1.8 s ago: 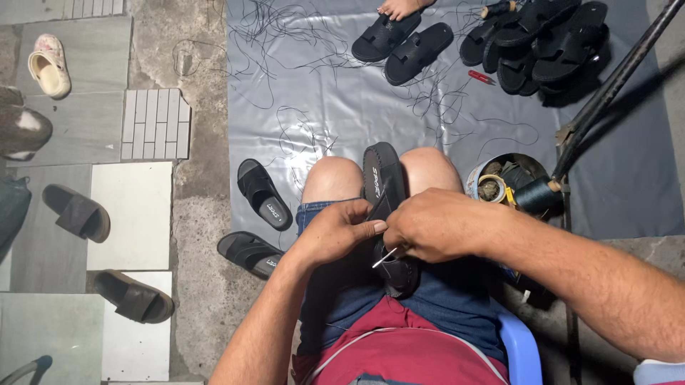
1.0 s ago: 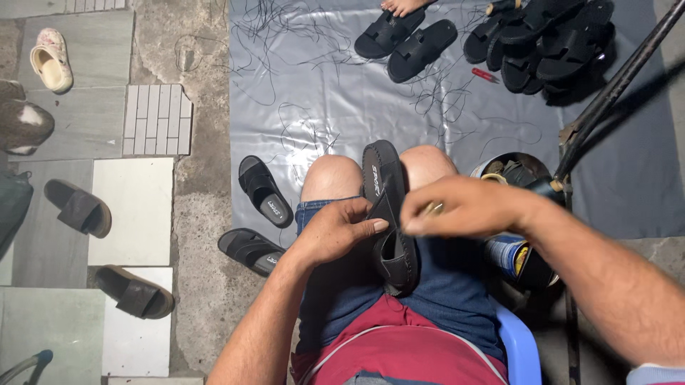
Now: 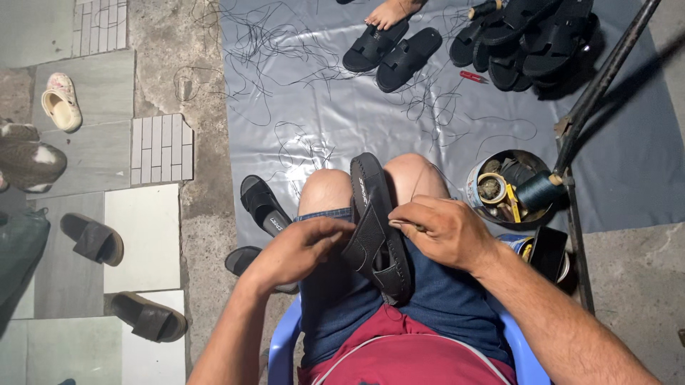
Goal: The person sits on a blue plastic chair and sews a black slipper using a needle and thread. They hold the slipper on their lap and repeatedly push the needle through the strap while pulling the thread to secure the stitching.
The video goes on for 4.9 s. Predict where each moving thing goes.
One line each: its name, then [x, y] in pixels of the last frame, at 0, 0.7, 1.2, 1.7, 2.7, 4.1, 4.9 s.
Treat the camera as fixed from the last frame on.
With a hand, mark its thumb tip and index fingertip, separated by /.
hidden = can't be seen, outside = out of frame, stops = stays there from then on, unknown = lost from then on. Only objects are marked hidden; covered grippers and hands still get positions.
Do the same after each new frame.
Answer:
black cross-strap slipper: [378, 230] [378, 230] [380, 228] [377, 218] [383, 249] [393, 249] [399, 241]
brass-handled stitching needle (awl): [417, 227] [438, 206] [444, 209] [444, 201] [428, 274] [524, 259] [412, 248]
black sewing thread: [420, 176] [432, 174] [433, 175] [433, 169] hidden hidden hidden
left hand: [342, 238]/[356, 229] [233, 211]/[240, 216] [364, 227]/[363, 213] [356, 209]/[358, 202] [377, 256]/[377, 229] [230, 249]/[224, 249] [388, 259]/[381, 237]
right hand: [399, 226]/[390, 221] [414, 200]/[412, 200] [417, 202]/[416, 201] [416, 197]/[415, 197] [411, 272]/[405, 251] [500, 264]/[488, 233] [436, 253]/[417, 249]

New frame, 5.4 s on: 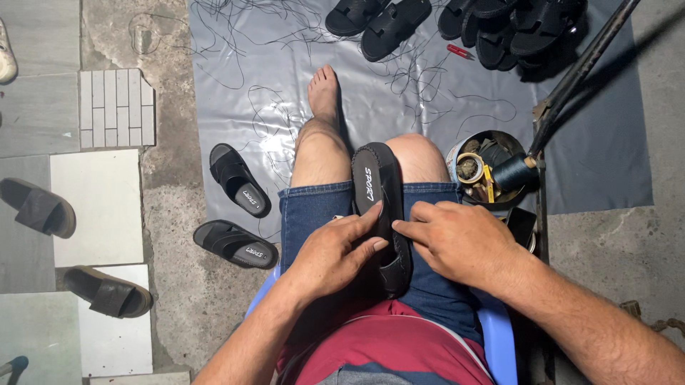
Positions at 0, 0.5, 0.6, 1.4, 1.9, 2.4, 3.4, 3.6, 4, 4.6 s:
black cross-strap slipper: [383, 219] [379, 217] [379, 219] [380, 219] [379, 221] [380, 196] [388, 226] [387, 226] [379, 224] [379, 224]
brass-handled stitching needle (awl): [393, 227] [393, 228] [393, 228] hidden hidden hidden [423, 246] [524, 293] [479, 263] [426, 227]
black sewing thread: hidden hidden hidden hidden hidden hidden [397, 239] [404, 254] [428, 165] [416, 188]
left hand: [382, 241]/[379, 208] [371, 245]/[368, 207] [354, 251]/[354, 219] [357, 216]/[359, 200] [357, 226]/[367, 196] [426, 255]/[417, 208] [381, 264]/[380, 258] [377, 266]/[375, 261] [332, 244]/[341, 227] [233, 167]/[251, 156]
right hand: [412, 240]/[402, 231] [395, 235]/[398, 230] [397, 235]/[396, 225] [402, 239]/[392, 227] [429, 242]/[407, 225] [460, 242]/[423, 209] [412, 249]/[413, 248] [499, 234]/[516, 229] [456, 220]/[461, 192] [404, 223]/[400, 217]

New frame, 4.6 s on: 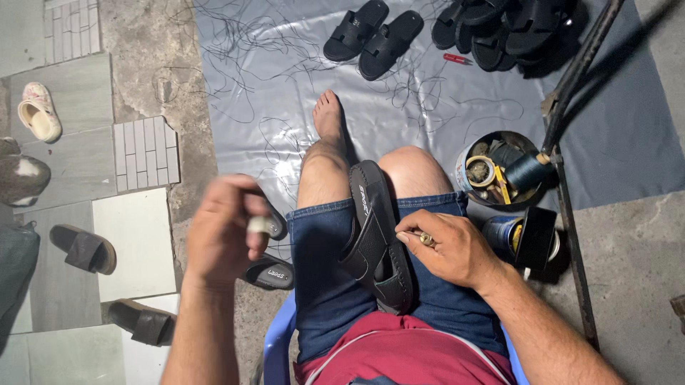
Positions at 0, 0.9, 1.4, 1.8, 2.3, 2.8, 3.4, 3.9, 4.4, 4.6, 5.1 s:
brass-handled stitching needle (awl): [424, 237] [431, 244] [401, 241] [387, 238] hidden hidden hidden hidden hidden hidden hidden
black sewing thread: [415, 200] [392, 245] hidden hidden hidden hidden hidden hidden hidden hidden hidden
left hand: [236, 199]/[251, 187] [330, 218]/[334, 213] [343, 257]/[335, 210] [363, 251]/[355, 238] [357, 246]/[355, 241] [398, 268]/[390, 256] [388, 286]/[392, 251] [384, 283]/[388, 248] [328, 283]/[342, 259] [321, 282]/[328, 275] [331, 278]/[333, 256]
right hand: [403, 235]/[398, 230] [408, 244]/[402, 241] [424, 249]/[400, 239] [413, 239]/[392, 238] [420, 240]/[394, 239] [418, 258]/[397, 236] [419, 243]/[401, 239] [402, 245]/[391, 238] [404, 249]/[388, 235] stops

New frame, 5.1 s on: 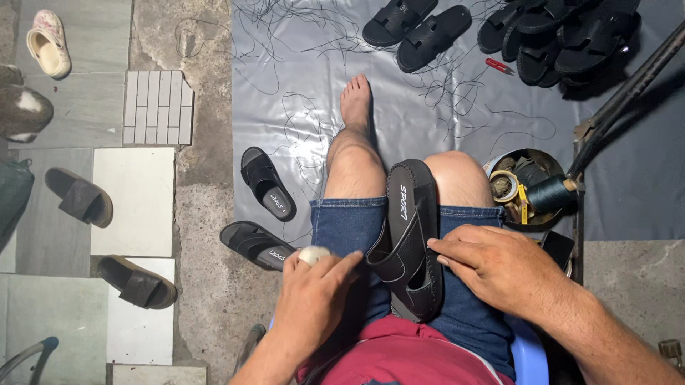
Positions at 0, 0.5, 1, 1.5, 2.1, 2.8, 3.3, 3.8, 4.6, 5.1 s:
black cross-strap slipper: [410, 241] [413, 241] [415, 238] [413, 243] [423, 235] [428, 241] [426, 247] [420, 248] [420, 248] [415, 240]
brass-handled stitching needle (awl): hidden hidden hidden hidden [513, 279] [482, 280] [480, 261] [476, 258] [469, 252] [468, 254]
black sewing thread: hidden hidden hidden hidden hidden [437, 268] [437, 256] hidden hidden [426, 244]
left hand: [355, 277]/[361, 254] [366, 254]/[375, 252] [396, 252]/[398, 241] [376, 255]/[428, 222] [436, 265]/[442, 256] [425, 268]/[426, 264] [424, 285]/[427, 275] [380, 260]/[393, 229] [384, 236]/[396, 221] [392, 231]/[399, 220]
right hand: [442, 259]/[427, 242] [436, 258]/[430, 251] [442, 266]/[427, 245] [462, 270]/[429, 241] [487, 291]/[464, 237] [448, 281]/[443, 283] [449, 269]/[446, 274] [497, 238]/[502, 207] [448, 243]/[443, 239] [443, 247]/[439, 243]

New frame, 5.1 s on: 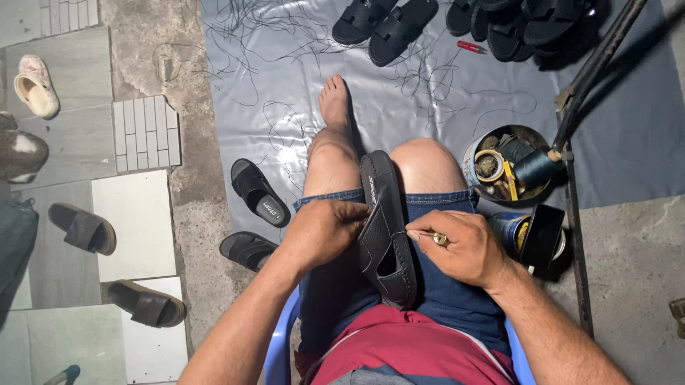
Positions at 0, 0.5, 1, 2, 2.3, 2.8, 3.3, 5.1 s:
brass-handled stitching needle (awl): [437, 237] [410, 239] [395, 237] hidden hidden hidden hidden hidden
left hand: [364, 225]/[372, 213] [264, 219]/[258, 208] [374, 251]/[370, 220] [351, 263]/[356, 250] [330, 288]/[338, 279] [359, 236]/[364, 226] [360, 245]/[390, 216] [370, 259]/[377, 239]
right hand: [413, 234]/[408, 230] [443, 250]/[410, 235] [424, 243]/[404, 237] [404, 249]/[399, 232] [406, 245]/[398, 229] [405, 246]/[398, 237] [410, 251]/[396, 238] [664, 178]/[611, 150]

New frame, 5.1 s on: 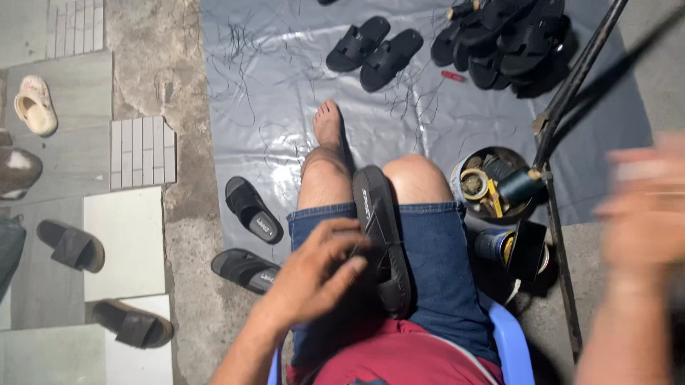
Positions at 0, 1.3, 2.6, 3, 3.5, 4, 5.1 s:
black cross-strap slipper: [382, 241] [379, 234] [376, 239] [376, 238] [377, 229] [370, 224] [376, 233]
left hand: [360, 260]/[367, 243] [358, 225]/[364, 214] [366, 252]/[360, 253] [365, 249]/[359, 253] [397, 263]/[395, 247] [391, 261]/[389, 245] [352, 236]/[360, 230]
right hand: [621, 182]/[576, 159] [396, 230]/[390, 226] [415, 236]/[384, 233] [413, 241]/[384, 232] [417, 246]/[398, 237] [402, 240]/[388, 233] [402, 247]/[387, 231]

